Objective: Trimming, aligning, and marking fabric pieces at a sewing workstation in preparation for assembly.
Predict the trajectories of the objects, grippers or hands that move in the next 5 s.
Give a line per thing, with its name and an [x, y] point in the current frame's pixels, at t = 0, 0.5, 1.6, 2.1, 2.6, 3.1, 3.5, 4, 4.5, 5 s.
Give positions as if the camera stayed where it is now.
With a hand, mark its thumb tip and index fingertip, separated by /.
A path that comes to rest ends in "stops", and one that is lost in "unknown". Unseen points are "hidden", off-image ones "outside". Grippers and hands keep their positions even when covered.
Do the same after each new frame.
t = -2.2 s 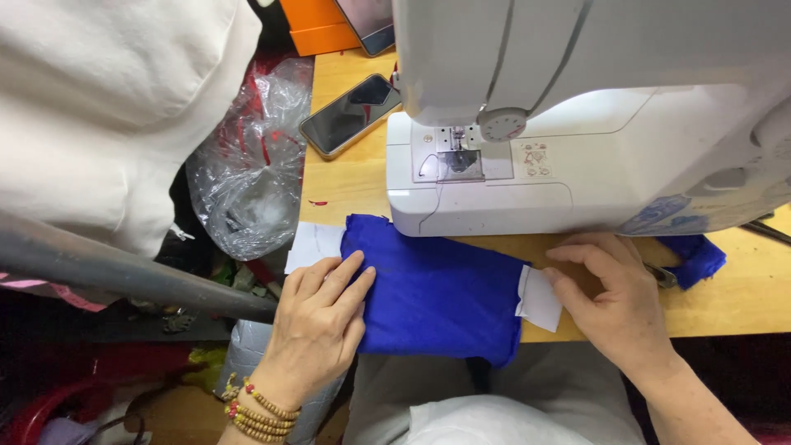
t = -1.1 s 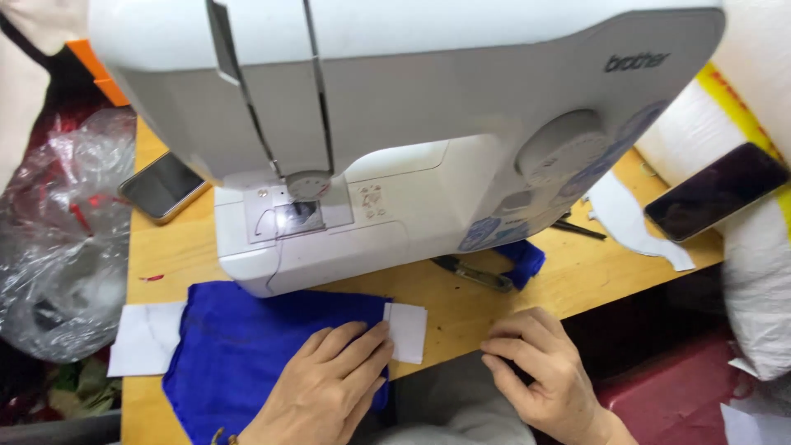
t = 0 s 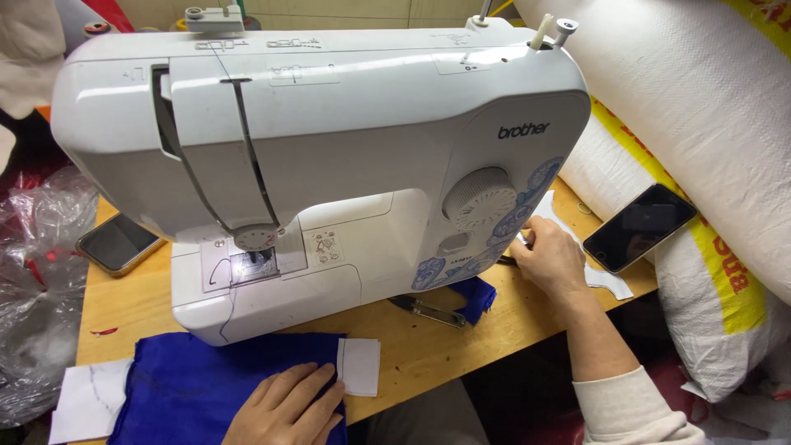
silver and black permanent marker: [524, 237] [611, 299] [428, 418] [433, 401] [467, 402] [441, 398] [469, 389] [436, 346] [406, 361] [386, 329]
black marker cap: hidden [575, 277] outside [383, 419] [413, 436] [385, 425] outside outside hidden hidden
left hand: [338, 407]/[339, 386] [315, 428]/[313, 413] outside outside/[366, 440] [430, 444]/outside outside outside [334, 444]/[318, 418] [291, 400]/[307, 393] [292, 409]/[322, 364]
right hand: [521, 240]/[530, 243] [639, 321]/[626, 303] [403, 417]/[399, 432] [420, 384]/[414, 410] [446, 378]/[444, 408] [436, 372]/[430, 415] [482, 341]/[473, 406] [477, 313]/[437, 338] [389, 365]/[399, 352] [369, 339]/[378, 324]

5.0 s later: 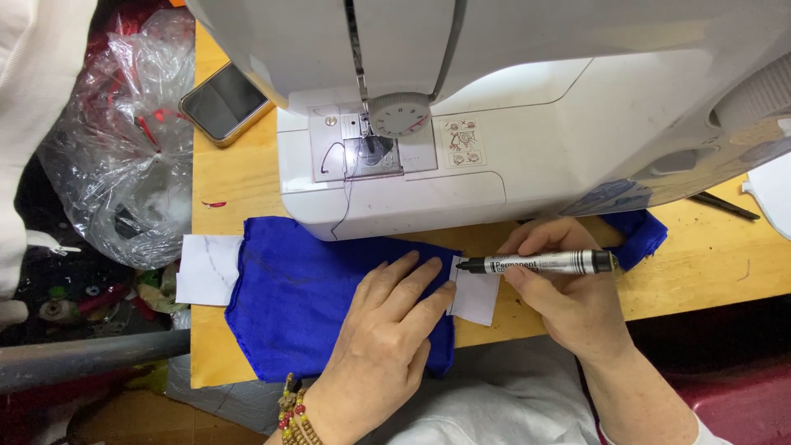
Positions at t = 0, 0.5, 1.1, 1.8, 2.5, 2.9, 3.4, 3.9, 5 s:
silver and black permanent marker: [538, 263] [536, 267] [535, 268] [537, 271] [543, 273] [549, 274] [556, 291] [542, 302] [544, 303]
left hand: [411, 329]/[452, 291] [415, 330]/[453, 291] [417, 332]/[454, 293] [417, 331]/[455, 294] [439, 318]/[464, 289] [443, 317]/[461, 304] [415, 340]/[454, 322] [411, 351]/[434, 331] [437, 337]/[453, 320]
right hand: [510, 270]/[528, 254] [503, 273]/[522, 258] [504, 274]/[523, 259] [504, 276]/[521, 263] [510, 275]/[527, 266] [516, 276]/[535, 269] [522, 294]/[542, 287] [513, 306]/[531, 296] [511, 305]/[530, 296]

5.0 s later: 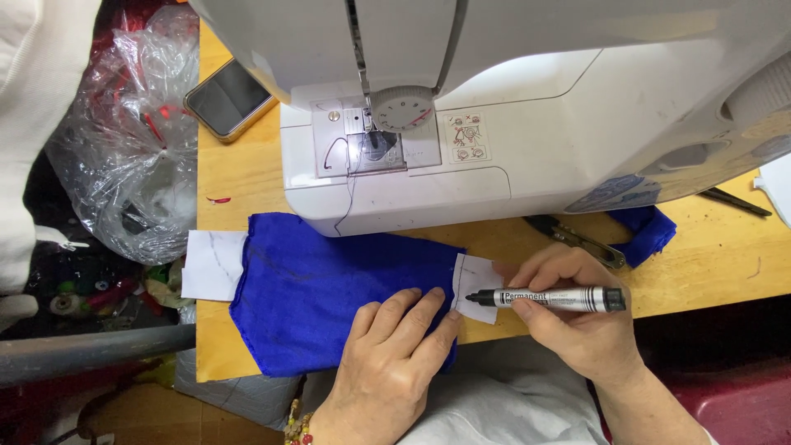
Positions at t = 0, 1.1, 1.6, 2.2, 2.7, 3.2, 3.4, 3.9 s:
silver and black permanent marker: [548, 299] [567, 292] [559, 289] [560, 288] [562, 297] [555, 285] [564, 290] [562, 294]
left hand: [439, 333]/[455, 316] [431, 335]/[453, 317] [449, 282]/[473, 259] [446, 295]/[471, 258] [479, 307]/[470, 263] stops
right hand: [514, 301]/[533, 293] [530, 287]/[553, 286] [523, 284]/[545, 280] [527, 284]/[549, 281] [528, 294]/[551, 291] [522, 283]/[544, 278] [529, 284]/[553, 284] [527, 292]/[550, 289]

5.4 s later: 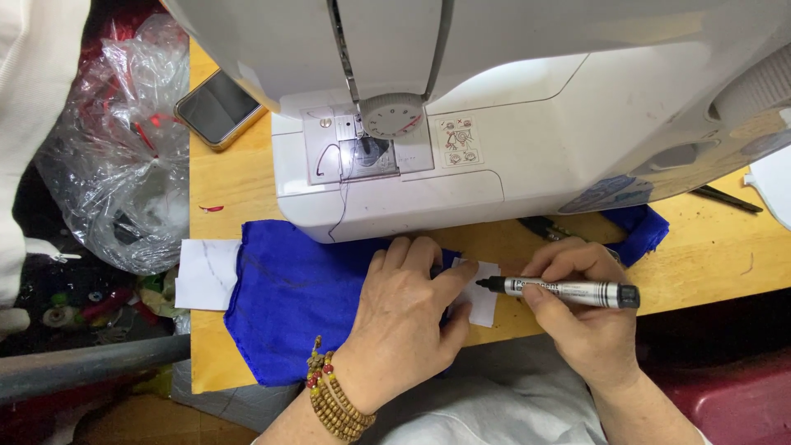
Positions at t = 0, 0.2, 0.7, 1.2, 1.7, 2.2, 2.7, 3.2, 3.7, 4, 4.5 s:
silver and black permanent marker: [559, 290] [550, 290] [553, 302] [559, 296] [583, 287] [579, 282] [567, 285] [563, 290] [558, 296] [558, 292] [606, 320]
black marker cap: hidden hidden hidden hidden hidden hidden [397, 350] hidden hidden hidden [415, 359]
left hand: [463, 305]/[473, 264] [464, 307]/[473, 266] [469, 316]/[471, 264] [470, 319]/[470, 265] [457, 310]/[457, 267] [458, 351]/[452, 314] [414, 367]/[426, 335] [400, 358]/[429, 339] [497, 371]/[479, 321] [496, 373]/[474, 327] [413, 370]/[429, 305]
right hand: [526, 286]/[549, 284] [518, 287]/[540, 285] [520, 302]/[541, 299] [523, 292]/[548, 291] [552, 281]/[575, 273] [549, 279]/[573, 268] [536, 284]/[559, 279] [529, 287]/[551, 286] [525, 292]/[546, 290] [524, 288]/[547, 287] [583, 322]/[601, 307]

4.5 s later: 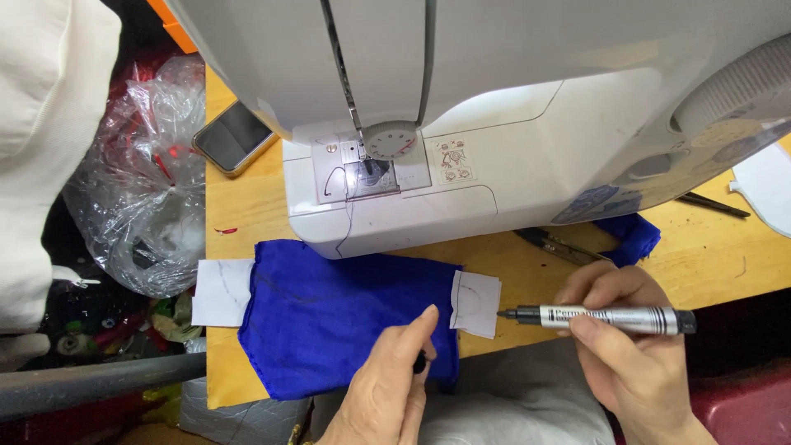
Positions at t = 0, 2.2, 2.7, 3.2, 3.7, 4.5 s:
left hand: [419, 374]/[432, 310] [197, 325]/[176, 291] [203, 287]/[155, 251] [183, 285]/[160, 241] [182, 289]/[160, 236] [187, 270]/[167, 210]

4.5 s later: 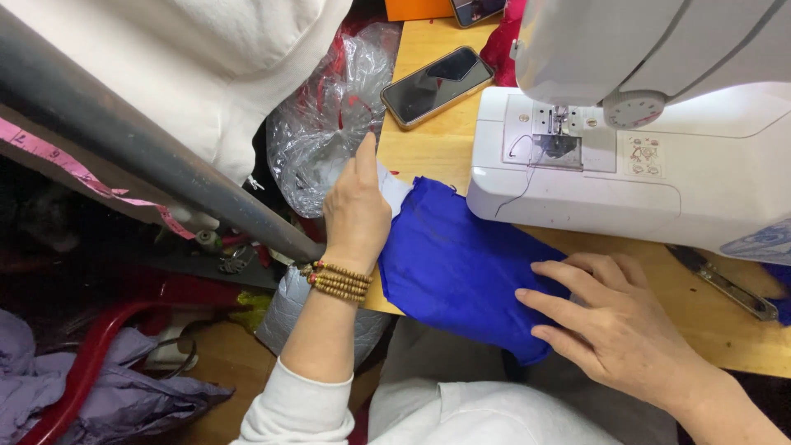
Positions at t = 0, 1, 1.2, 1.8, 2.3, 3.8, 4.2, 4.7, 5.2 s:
blue fabric piece with white end tabs: [467, 272] [449, 271] [446, 263] [443, 262] [443, 261] [439, 258] [435, 252] [422, 252] [437, 249]
left hand: [362, 187]/[367, 134] [444, 349]/[447, 340] [430, 330]/[431, 328] [442, 329]/[437, 333] [432, 332]/[438, 334] [400, 342]/[393, 322] [413, 323]/[396, 283] [379, 323]/[374, 305] [391, 219]/[385, 188]
right hand: [538, 329]/[522, 297] [494, 345]/[474, 308] [493, 349]/[470, 308] [493, 352]/[468, 309] [498, 360]/[469, 315] [493, 327]/[474, 294] [487, 330]/[473, 291] [454, 290]/[442, 267] [462, 283]/[458, 266]

